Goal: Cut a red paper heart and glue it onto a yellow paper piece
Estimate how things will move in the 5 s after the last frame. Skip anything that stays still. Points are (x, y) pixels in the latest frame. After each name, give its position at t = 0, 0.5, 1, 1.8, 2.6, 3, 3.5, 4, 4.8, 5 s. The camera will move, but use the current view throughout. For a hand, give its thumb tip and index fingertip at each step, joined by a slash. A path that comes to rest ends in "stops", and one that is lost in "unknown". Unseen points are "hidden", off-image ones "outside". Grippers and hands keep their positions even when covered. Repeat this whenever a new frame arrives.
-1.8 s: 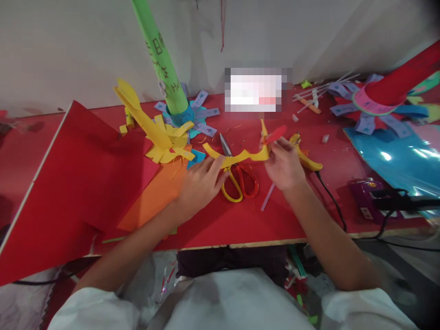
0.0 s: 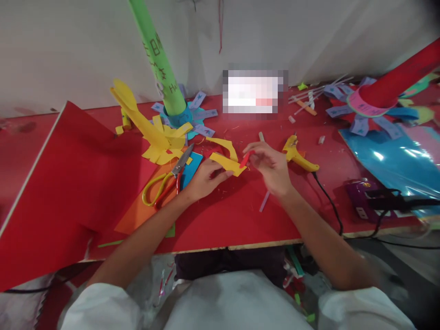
yellow paper cutout: (229, 161) (219, 161) (238, 164) (229, 168) (224, 170) (221, 172) (223, 172) (224, 173) (230, 180) (227, 179)
red paper heart: (245, 159) (247, 164) (253, 152) (252, 184) (224, 193) (226, 190) (230, 181) (231, 183) (241, 172) (235, 178)
left hand: (235, 171)/(227, 176) (220, 168)/(222, 168) (227, 166)/(220, 173) (225, 161)/(219, 161) (234, 170)/(222, 172) (231, 166)/(218, 169) (231, 165)/(217, 174) (230, 165)/(220, 172) (221, 157)/(208, 170) (222, 162)/(212, 172)
right hand: (249, 155)/(247, 157) (244, 162)/(246, 162) (255, 148)/(254, 154) (247, 174)/(244, 182) (224, 188)/(222, 189) (227, 184)/(225, 187) (230, 175)/(233, 182) (231, 176)/(234, 181) (235, 166)/(241, 172) (232, 172)/(237, 178)

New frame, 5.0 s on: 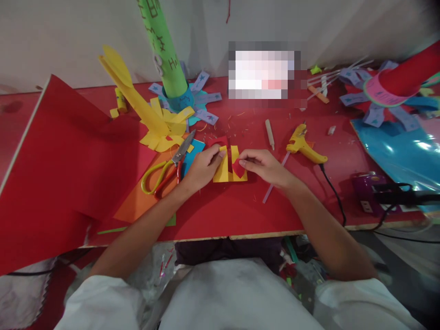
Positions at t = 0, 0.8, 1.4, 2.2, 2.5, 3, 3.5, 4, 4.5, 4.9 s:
yellow paper cutout: (230, 169) (229, 170) (231, 170) (236, 178) (240, 178) (239, 177) (230, 169) stops
red paper heart: (239, 168) (234, 173) (231, 176) (249, 158) (260, 159) (254, 157) (247, 153) stops
left hand: (225, 151)/(214, 162) (220, 158)/(222, 151) (222, 161)/(223, 156) (224, 183)/(224, 178) (225, 184)/(225, 176) (223, 185)/(224, 174) (221, 182)/(225, 174) (223, 183)/(226, 175) (224, 184)/(227, 179) (222, 184)/(227, 180)
right hand: (236, 162)/(241, 168) (233, 168)/(234, 172) (231, 169)/(231, 174) (251, 154)/(247, 158) (261, 159)/(255, 152) (254, 181)/(256, 171) (242, 182)/(234, 178) (244, 184)/(230, 178) stops

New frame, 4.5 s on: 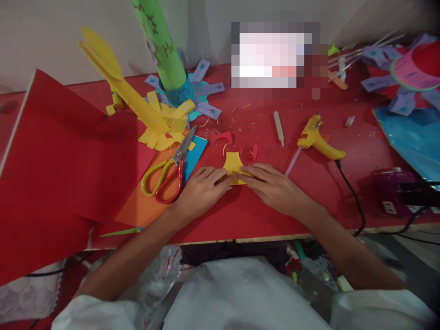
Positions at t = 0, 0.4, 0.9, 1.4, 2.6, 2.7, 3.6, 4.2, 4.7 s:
left hand: (228, 184)/(232, 179) (226, 184)/(231, 179) (226, 184)/(232, 179) (227, 185)/(233, 180) (230, 194)/(235, 182) (230, 194)/(235, 183) (230, 191)/(230, 189) (230, 191)/(233, 186) (231, 192)/(235, 183)
right hand: (250, 186)/(235, 179) (251, 187)/(235, 179) (251, 187)/(236, 180) (252, 186)/(234, 178) (251, 185)/(236, 177) (251, 185)/(236, 177) (236, 184)/(230, 166) (244, 179)/(226, 170) (261, 157)/(249, 145)

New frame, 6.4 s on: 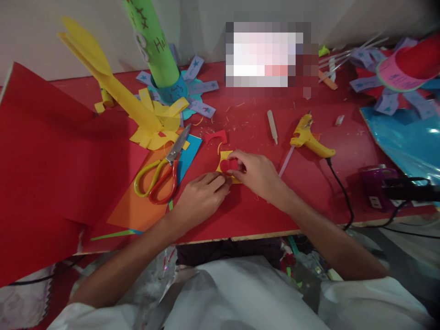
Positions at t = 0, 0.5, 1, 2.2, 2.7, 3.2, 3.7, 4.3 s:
red paper heart: (229, 166) (228, 161) (229, 163) (228, 164) (230, 162) (242, 154) stops
yellow hot glue gun: (307, 137) (307, 137) (307, 137) (307, 137) (307, 137) (307, 137) (305, 136) (303, 150)
right hand: (231, 169)/(227, 159) (228, 166)/(228, 155) (229, 167)/(227, 157) (233, 166)/(230, 159) (237, 161)/(233, 159) (265, 149)/(262, 133) (307, 150)/(311, 130) (291, 160)/(297, 154)

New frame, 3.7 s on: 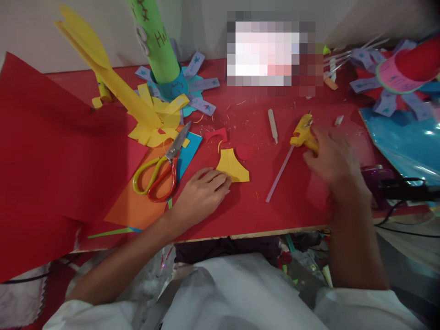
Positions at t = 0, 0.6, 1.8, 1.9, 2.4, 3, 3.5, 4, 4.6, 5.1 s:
yellow hot glue gun: (305, 136) (304, 149) (245, 179) (247, 178) (249, 182) (251, 178) (251, 181) (250, 182) (258, 180) (255, 181)
right hand: (306, 150)/(311, 130) (291, 159)/(297, 154) (251, 181)/(256, 184) (252, 181)/(257, 185) (255, 184)/(259, 189) (247, 184)/(254, 183) (247, 188)/(256, 188) (247, 190)/(250, 184) (252, 188)/(264, 190) (248, 189)/(258, 190)

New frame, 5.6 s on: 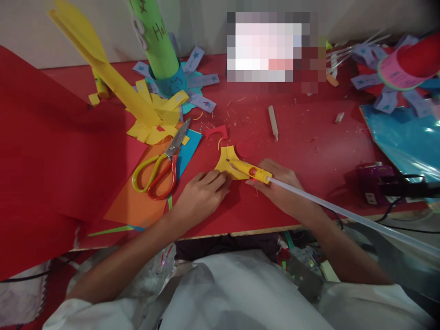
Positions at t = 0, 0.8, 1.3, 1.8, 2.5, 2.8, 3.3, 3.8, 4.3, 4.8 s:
red paper heart: (243, 149) (243, 149) (243, 149) (243, 149) (243, 149) (243, 149) (239, 147) (228, 160) stops
yellow hot glue gun: (251, 171) (257, 165) (271, 181) (287, 165) (300, 151) stops
right hand: (247, 178)/(254, 180) (252, 172)/(260, 177) (258, 188)/(259, 180) (288, 175)/(287, 161) (256, 146)/(254, 146) (251, 149)/(252, 146) (247, 146)/(249, 144) (232, 157)/(231, 160) (237, 155)/(229, 154) (235, 182)/(223, 166)

